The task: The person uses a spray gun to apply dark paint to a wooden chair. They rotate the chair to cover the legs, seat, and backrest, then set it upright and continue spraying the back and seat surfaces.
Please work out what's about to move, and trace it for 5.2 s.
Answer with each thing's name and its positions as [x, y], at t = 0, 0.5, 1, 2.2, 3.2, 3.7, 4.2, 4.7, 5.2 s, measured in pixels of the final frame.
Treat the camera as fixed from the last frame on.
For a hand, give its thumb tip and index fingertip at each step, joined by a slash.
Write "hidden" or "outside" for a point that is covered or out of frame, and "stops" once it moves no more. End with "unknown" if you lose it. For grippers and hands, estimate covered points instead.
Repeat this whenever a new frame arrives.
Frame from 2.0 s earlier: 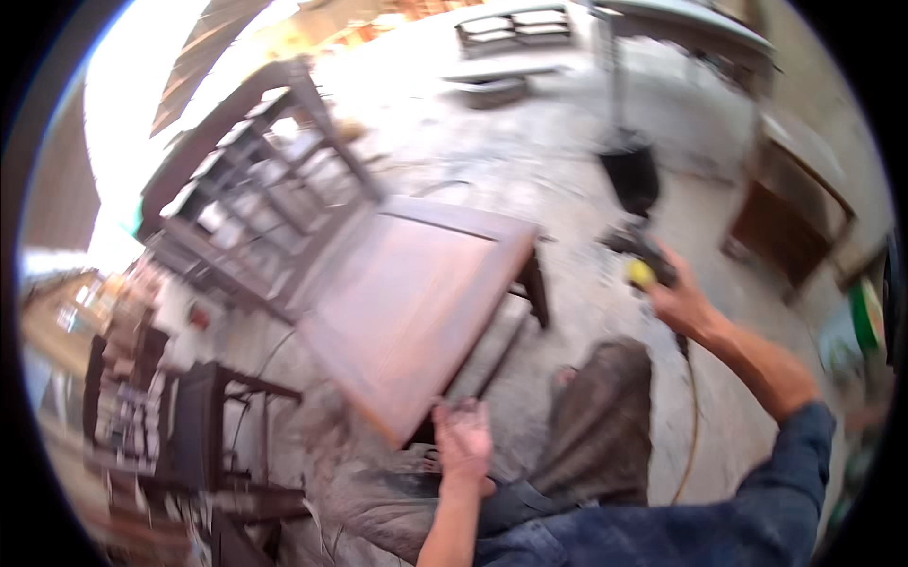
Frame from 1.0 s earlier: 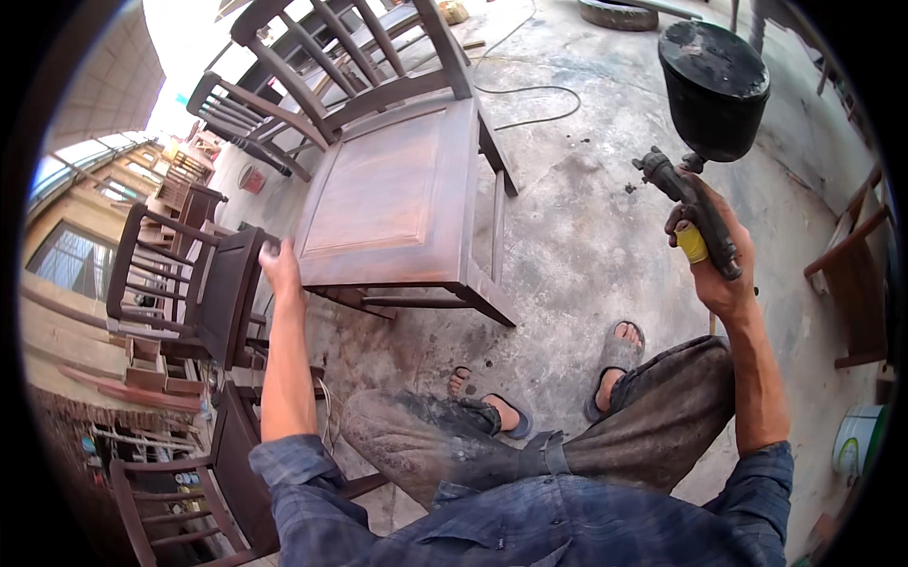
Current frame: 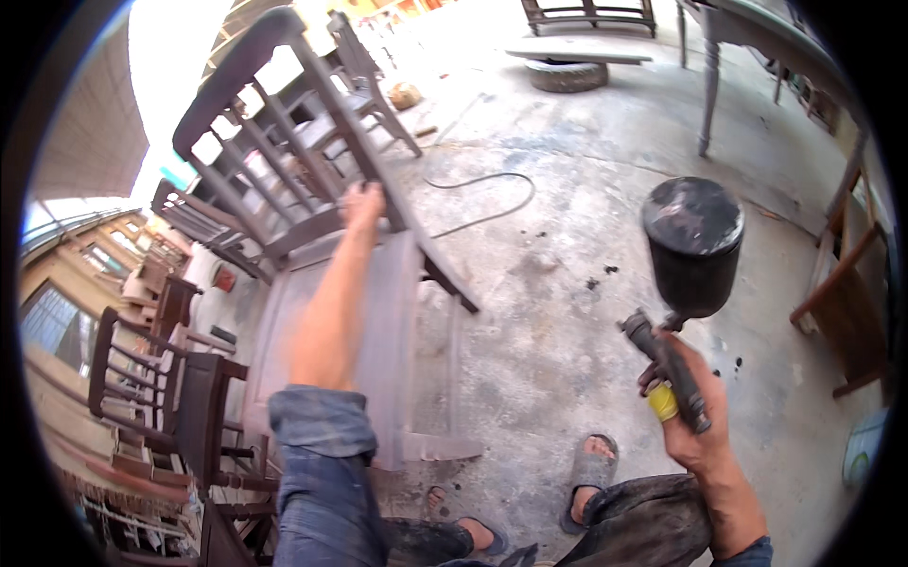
grey-brown wooden slat-back chair: [366, 269] [413, 285] [447, 299] [385, 226] [367, 208] stops
spray gun with black paint cup: [670, 326] [722, 318] [723, 325] [669, 289] [509, 196] [508, 205] [517, 211] [499, 188] [516, 211]
left hand: [377, 180]/[364, 180] [553, 261]/[538, 229] [492, 408]/[502, 375] [375, 291]/[348, 247] [295, 226]/[284, 227] [285, 229]/[277, 224] stops
right hand: [654, 388]/[659, 335] [692, 368]/[710, 322] [695, 369]/[714, 325] [651, 321]/[649, 299] [504, 226]/[500, 207] [498, 234]/[495, 224] [510, 236]/[509, 233] [491, 215]/[488, 212] [508, 234]/[507, 231]

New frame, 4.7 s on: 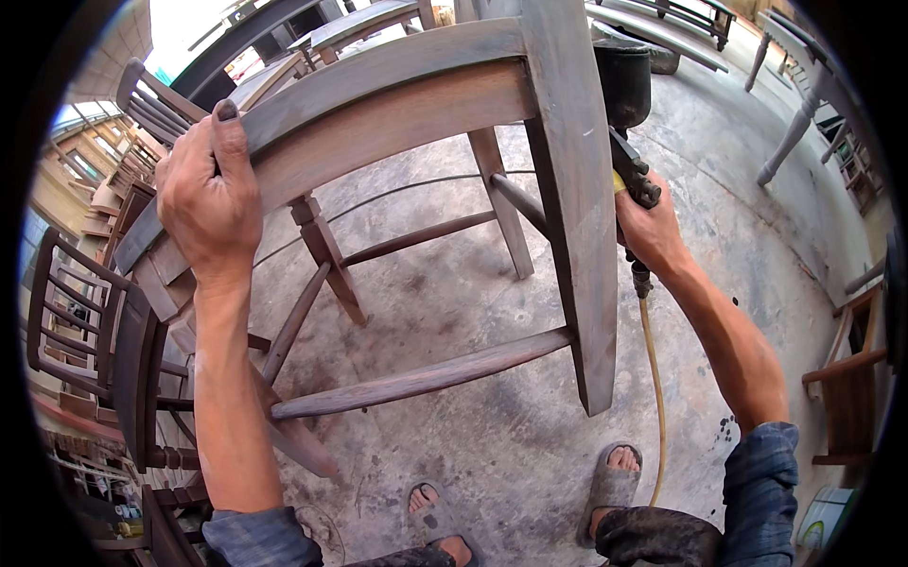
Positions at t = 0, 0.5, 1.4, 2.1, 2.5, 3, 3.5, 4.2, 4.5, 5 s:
grey-brown wooden slat-back chair: [421, 102] [419, 107] [417, 115] [415, 116] [404, 106] [405, 92] stops
spray gun with black paint cup: [626, 142] [627, 180] [629, 189] [631, 164] [636, 233] [631, 258] [632, 281] [632, 286] [632, 312] [631, 252]
left hand: [235, 112]/[229, 109] [229, 120]/[227, 114] [231, 121]/[228, 124] [231, 124]/[231, 116] [244, 98]/[235, 102] [243, 89]/[230, 82] [246, 89]/[232, 80] [242, 91]/[227, 85] [244, 96]/[229, 85] [241, 99]/[229, 95]
right hand: [603, 176]/[594, 169] [607, 209]/[600, 203] [602, 200]/[594, 198] [602, 179]/[590, 164] [613, 262]/[609, 234] [611, 291]/[606, 265] [613, 314]/[608, 290] [610, 316]/[608, 292] [613, 345]/[609, 324] [611, 287]/[605, 259]

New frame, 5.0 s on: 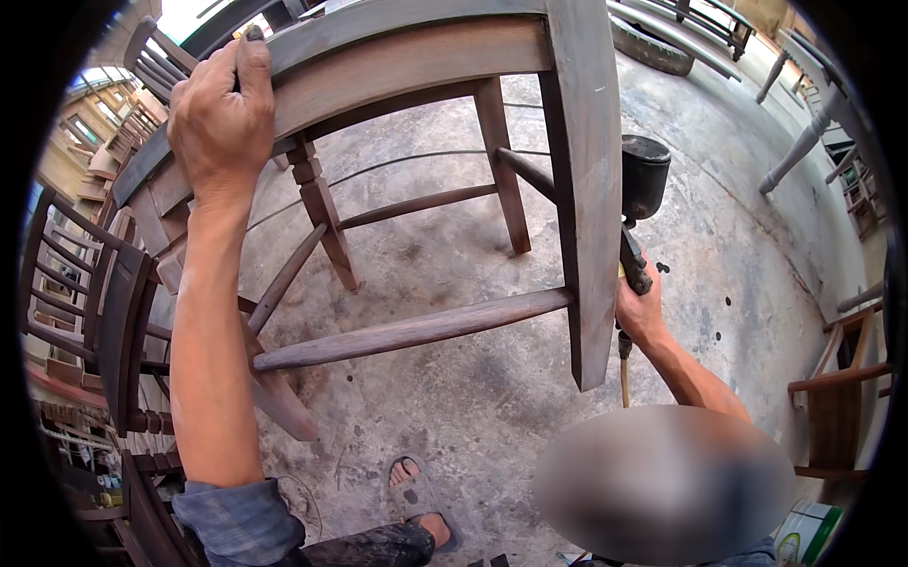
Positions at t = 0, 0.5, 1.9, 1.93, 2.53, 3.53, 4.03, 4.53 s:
grey-brown wooden slat-back chair: [423, 54] [435, 61] [372, 122] [376, 124] [365, 150] [320, 169] [299, 174] [240, 206]
spray gun with black paint cup: [633, 234] [623, 310] [533, 320] [529, 313] [517, 242] [433, 275] [498, 245] [386, 242]
left hand: [262, 41]/[248, 40] [318, 145]/[277, 36] [270, 173]/[253, 111] [252, 180]/[247, 115] [201, 219]/[226, 130] [203, 209]/[228, 120] [207, 217]/[222, 122] [207, 213]/[240, 107]
right hand: [610, 267]/[606, 239] [609, 341]/[609, 315] [522, 379]/[523, 351] [519, 370]/[520, 342] [500, 285]/[509, 244] [427, 318]/[425, 278] [492, 288]/[496, 250] [381, 287]/[378, 246]

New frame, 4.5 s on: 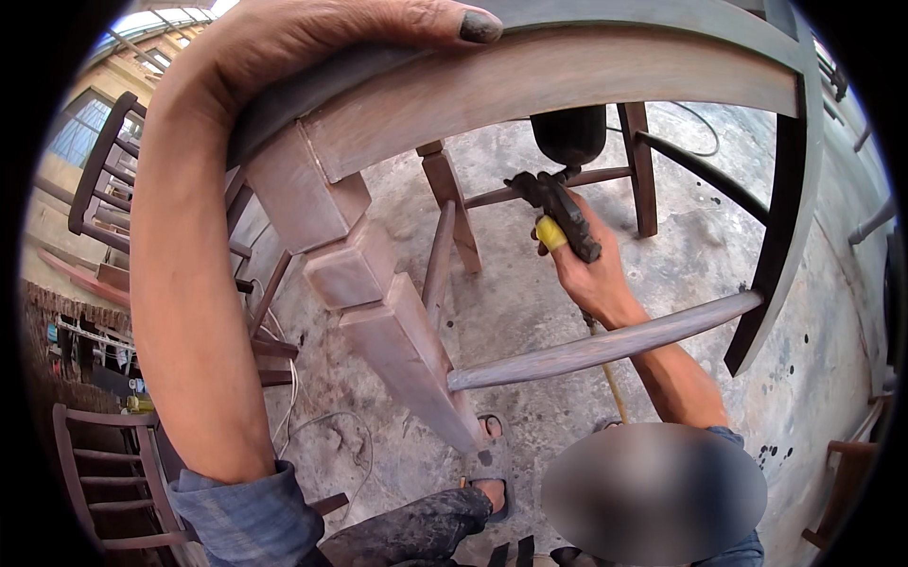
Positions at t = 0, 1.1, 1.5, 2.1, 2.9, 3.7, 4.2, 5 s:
grey-brown wooden slat-back chair: [532, 74] [514, 80] [507, 93] [528, 88] [536, 84] [517, 82] [535, 88] [591, 86]
spray gun with black paint cup: [556, 187] [536, 210] [536, 183] [537, 216] [548, 253] [540, 293] [545, 280] [592, 213]
left hand: [613, 46]/outside [609, 43]/outside [629, 78]/outside [597, 61]/outside [617, 49]/outside [591, 54]/outside [539, 44]/outside [469, 83]/[460, 23]
right hand: [543, 231]/[544, 190] [533, 252]/[532, 214] [529, 231]/[528, 189] [533, 255]/[532, 218] [545, 295]/[544, 255] [537, 334]/[536, 293] [542, 321]/[539, 284] [592, 247]/[580, 224]

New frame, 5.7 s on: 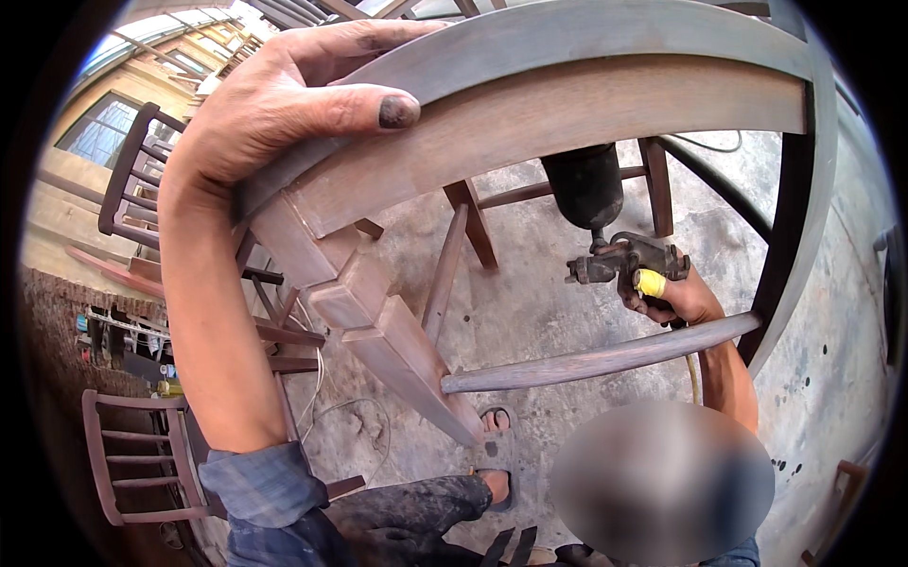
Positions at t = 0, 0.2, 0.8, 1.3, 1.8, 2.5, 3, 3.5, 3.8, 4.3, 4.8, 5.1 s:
grey-brown wooden slat-back chair: [546, 111] [544, 107] [547, 120] [550, 153] [553, 138] [553, 126] [547, 110] [526, 110] [509, 117] [640, 112] [636, 124] [617, 127]
spray gun with black paint cup: [603, 252] [600, 264] [586, 226] [576, 210] [579, 244] [591, 236] [591, 280] [564, 294] [566, 300] [669, 451] [738, 522] [746, 514]
left hand: [406, 125]/[417, 45] [402, 114]/[401, 40] [401, 137]/[413, 49] [426, 171]/[432, 62] [402, 153]/[407, 57] [380, 139]/[377, 52] [362, 123]/[350, 46] [369, 109]/[361, 42] [399, 102]/[398, 52] [419, 134]/[430, 74] [416, 160]/[414, 94] [386, 167]/[389, 122]
right hand: [633, 274]/[606, 251] [639, 287]/[611, 268] [605, 253]/[611, 271] [584, 231]/[591, 242] [614, 260]/[610, 276] [598, 269]/[601, 284] [596, 316]/[585, 288] [560, 331]/[558, 296] [556, 343]/[557, 304] [645, 472]/[660, 447] [708, 539]/[730, 514] [712, 533]/[735, 505]

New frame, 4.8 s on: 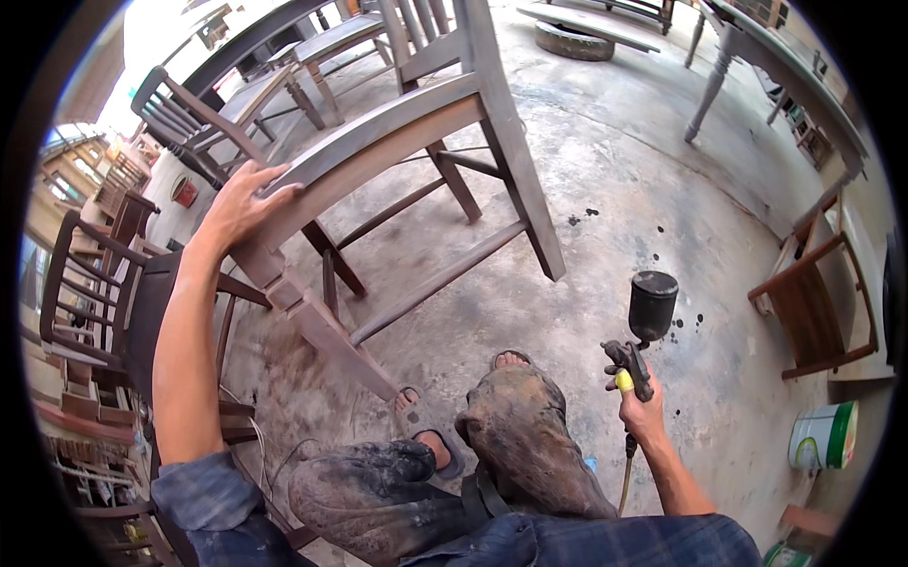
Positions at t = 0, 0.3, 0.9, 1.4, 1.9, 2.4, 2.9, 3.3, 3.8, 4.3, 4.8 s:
grey-brown wooden slat-back chair: [390, 142] [385, 148] [391, 144] [389, 134] [384, 130] [390, 132] [409, 137] [402, 130] [409, 126] [408, 127] [399, 128]
spray gun with black paint cup: [636, 347] [632, 334] [672, 255] [648, 343] [645, 333] [685, 247] [741, 33] hidden hidden hidden [686, 133]
left hand: [296, 189]/[289, 162] [282, 198]/[278, 180] [283, 196]/[278, 178] [277, 191]/[274, 176] [273, 192]/[269, 179] [284, 201]/[278, 184] [300, 213]/[286, 191] [306, 217]/[288, 197] [312, 223]/[293, 199] [309, 216]/[290, 194] [300, 207]/[287, 188]
right hand: [620, 374]/[623, 347] [613, 361]/[617, 335] [648, 298]/[649, 257] [630, 368]/[634, 342] [630, 356]/[630, 335] [673, 286]/[662, 251] [728, 58]/[716, 79] unknown

